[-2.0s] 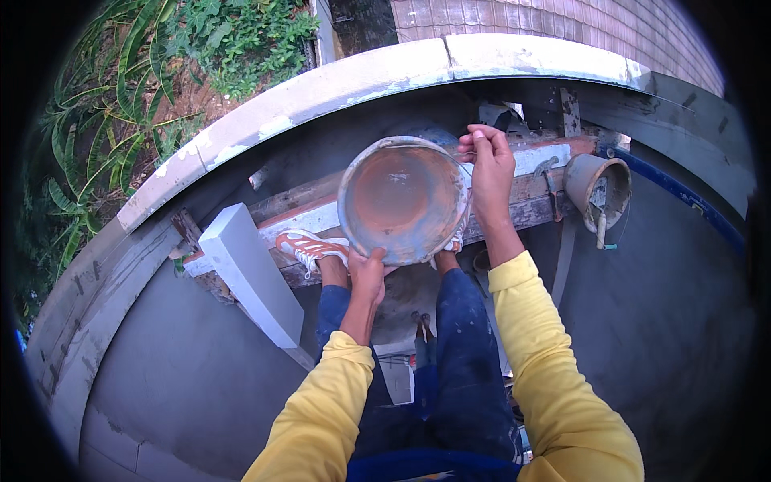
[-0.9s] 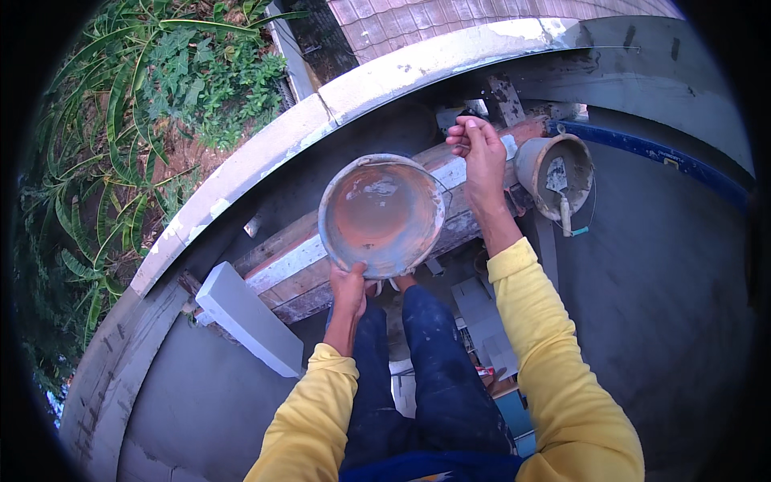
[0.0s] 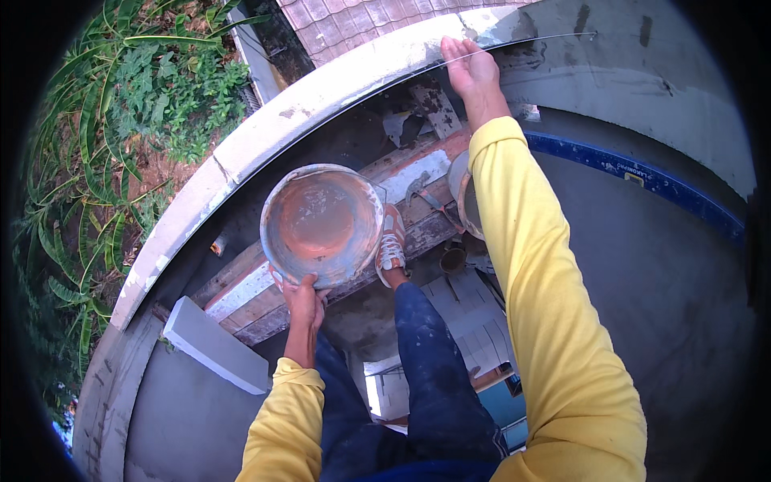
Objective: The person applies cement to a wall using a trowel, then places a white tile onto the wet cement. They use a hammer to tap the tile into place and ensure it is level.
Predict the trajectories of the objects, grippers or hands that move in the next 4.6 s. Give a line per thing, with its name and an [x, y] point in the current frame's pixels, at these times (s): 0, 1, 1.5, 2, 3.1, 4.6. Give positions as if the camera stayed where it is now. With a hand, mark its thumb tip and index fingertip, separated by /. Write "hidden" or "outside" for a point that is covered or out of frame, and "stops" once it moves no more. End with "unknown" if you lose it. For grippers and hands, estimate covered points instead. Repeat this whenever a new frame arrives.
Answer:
empty orange-grey bucket: [322, 227] [305, 270] [296, 293] [225, 392] [202, 363] hidden
steel trowel with wooden handle: [497, 204] [497, 204] [497, 204] [497, 204] [497, 204] [500, 226]
left hand: [313, 277]/[297, 262] [310, 314]/[296, 301] [305, 343]/[295, 329] [245, 419]/[243, 410] [209, 364]/[208, 353] [442, 199]/[426, 189]
right hand: [461, 44]/[455, 38] [505, 241]/[498, 245] [463, 178]/[468, 170] [423, 289]/[442, 269] [332, 383]/[354, 367] [496, 251]/[507, 246]

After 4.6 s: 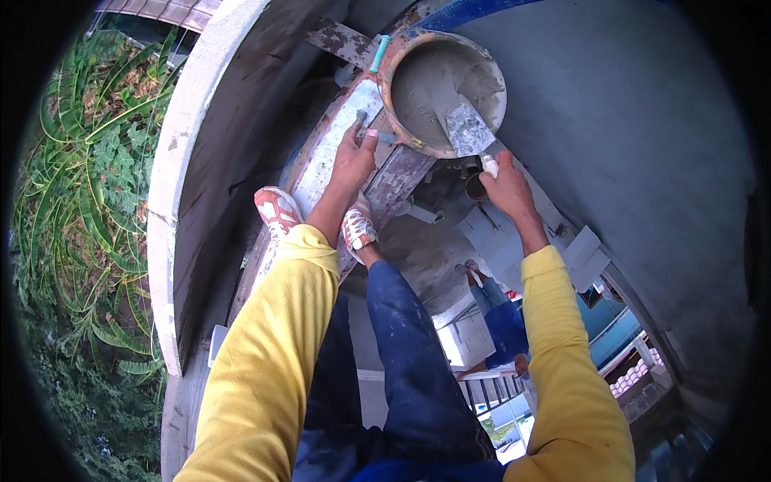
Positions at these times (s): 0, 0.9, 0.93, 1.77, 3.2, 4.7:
steel trowel with wooden handle: [472, 135] [472, 168] [475, 178] outside [165, 234] [178, 369]
left hand: [377, 132]/[364, 128] [393, 98]/[394, 112] [393, 98]/[394, 111] [325, 356]/[307, 333] [321, 406]/[312, 399] [282, 415]/[287, 404]
right hand: [482, 168]/[497, 158] [467, 199]/[476, 196] [468, 211]/[476, 208] outside [193, 264]/[192, 241] [188, 373]/[180, 364]

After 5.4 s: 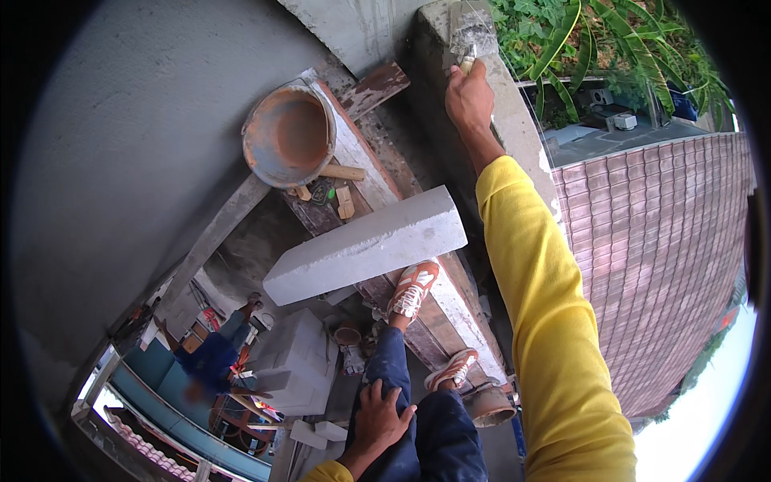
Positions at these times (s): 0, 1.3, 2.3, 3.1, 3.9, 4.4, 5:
steel trowel with wooden handle: [471, 36] [494, 384] [484, 417] [488, 389] [451, 431] [431, 438] [483, 423]
wooden-handled hammer: [336, 172] [336, 172] [336, 172] [320, 202] [525, 406] [478, 391] [499, 389]
left hand: [414, 409]/[397, 390] [407, 399]/[391, 380] [332, 201]/[326, 190] [322, 206]/[324, 198] [515, 391]/[522, 384] [499, 364]/[489, 360] [504, 373]/[501, 362]
right hand: [449, 68]/[468, 67] [473, 405]/[473, 404] [468, 433]/[465, 433] [466, 416]/[467, 416] [432, 441]/[429, 439] [421, 446]/[417, 444] [475, 424]/[470, 424]

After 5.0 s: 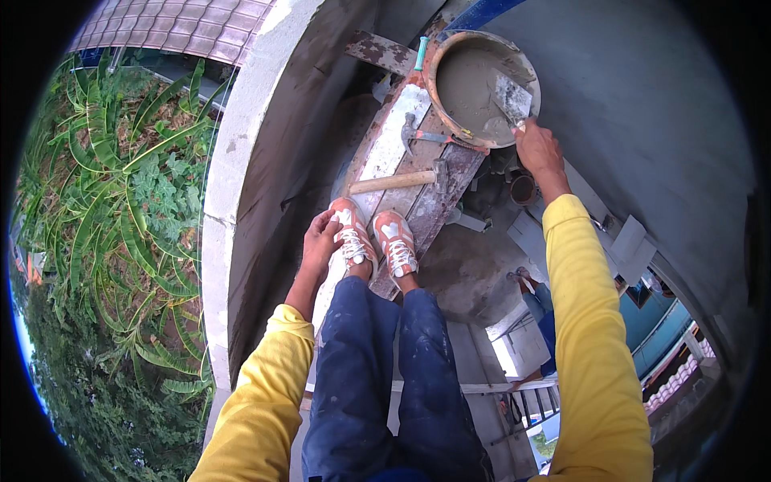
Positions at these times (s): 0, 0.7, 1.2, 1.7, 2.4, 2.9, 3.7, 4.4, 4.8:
steel trowel with wooden handle: [512, 100] [510, 60] [513, 61] [465, 109] [500, 118] [505, 87] [516, 86] [505, 54] [469, 101]
left hand: [334, 218]/[333, 213] [368, 219]/[363, 212] [419, 91]/[429, 95] [420, 94]/[431, 102] [414, 118]/[417, 118] [377, 283]/[358, 270] [395, 308]/[358, 294] [394, 303]/[357, 289] [389, 302]/[353, 290]
right hand: [512, 136]/[522, 134] [528, 88]/[527, 83] [530, 86]/[540, 83] [463, 107]/[468, 113] [519, 142]/[517, 134] [526, 104]/[519, 94] [525, 109]/[526, 102] [531, 86]/[533, 76] [470, 99]/[472, 107]

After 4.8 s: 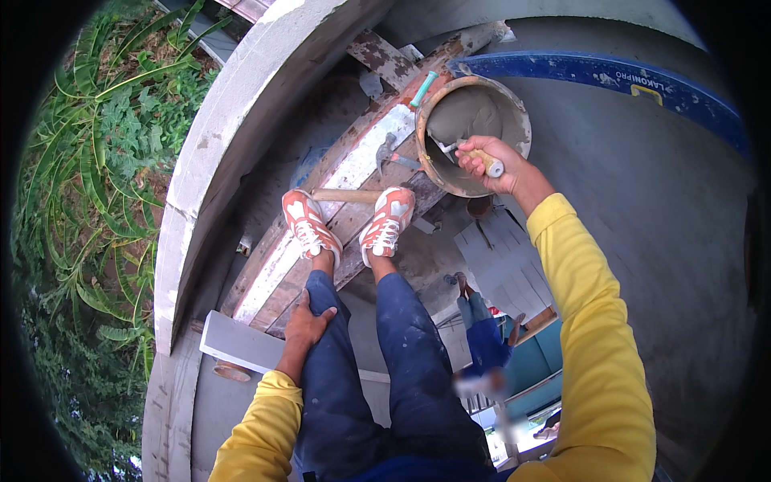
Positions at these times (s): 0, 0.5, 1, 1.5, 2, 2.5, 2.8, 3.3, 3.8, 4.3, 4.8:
steel trowel with wooden handle: [464, 152] [481, 151] [497, 124] [496, 159] [493, 154] [492, 177] [425, 90] outside [359, 4] [308, 109] [275, 104]
left hand: [335, 312]/[304, 290] [339, 311]/[305, 288] [335, 310]/[304, 291] [354, 310]/[337, 284] [368, 262]/[364, 240] [319, 244]/[316, 226] [300, 231]/[296, 214] [256, 244]/[244, 227] [282, 256]/[281, 250] [282, 245]/[279, 238] [302, 263]/[305, 258]
right hand: [466, 150]/[464, 159] [485, 186]/[488, 174] [502, 164]/[505, 149] [497, 179]/[506, 184] [487, 206]/[488, 211] [476, 211]/[469, 218] [405, 150]/[406, 152] outside [337, 51]/[350, 41] [305, 144]/[316, 134] [291, 157]/[301, 146]

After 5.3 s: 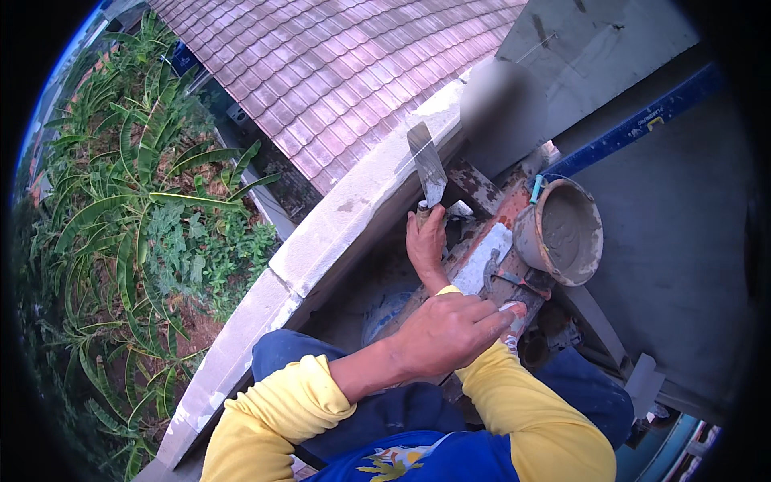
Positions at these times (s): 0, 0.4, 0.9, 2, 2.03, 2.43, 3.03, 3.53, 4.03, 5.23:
steel trowel with wooden handle: [426, 166] [372, 274] [595, 246] [590, 251] [588, 247] [529, 89] [494, 82] [406, 139] [283, 254] [573, 197]
left hand: [496, 333]/[510, 316] [488, 321]/[504, 304] [474, 272]/[487, 257] [468, 266]/[474, 252] [469, 267]/[475, 253] [465, 261]/[471, 244] [459, 281]/[468, 260] [436, 308]/[443, 290] [416, 327]/[419, 313] [470, 338]/[472, 323]
right hand: [412, 218]/[427, 208] [377, 313]/[382, 295] [607, 271]/[613, 271] [600, 277]/[597, 294] [601, 275]/[598, 292] [565, 125]/[565, 130] [538, 96]/[526, 83] [464, 167]/[452, 149] [360, 266]/[342, 243] [595, 234]/[589, 241]

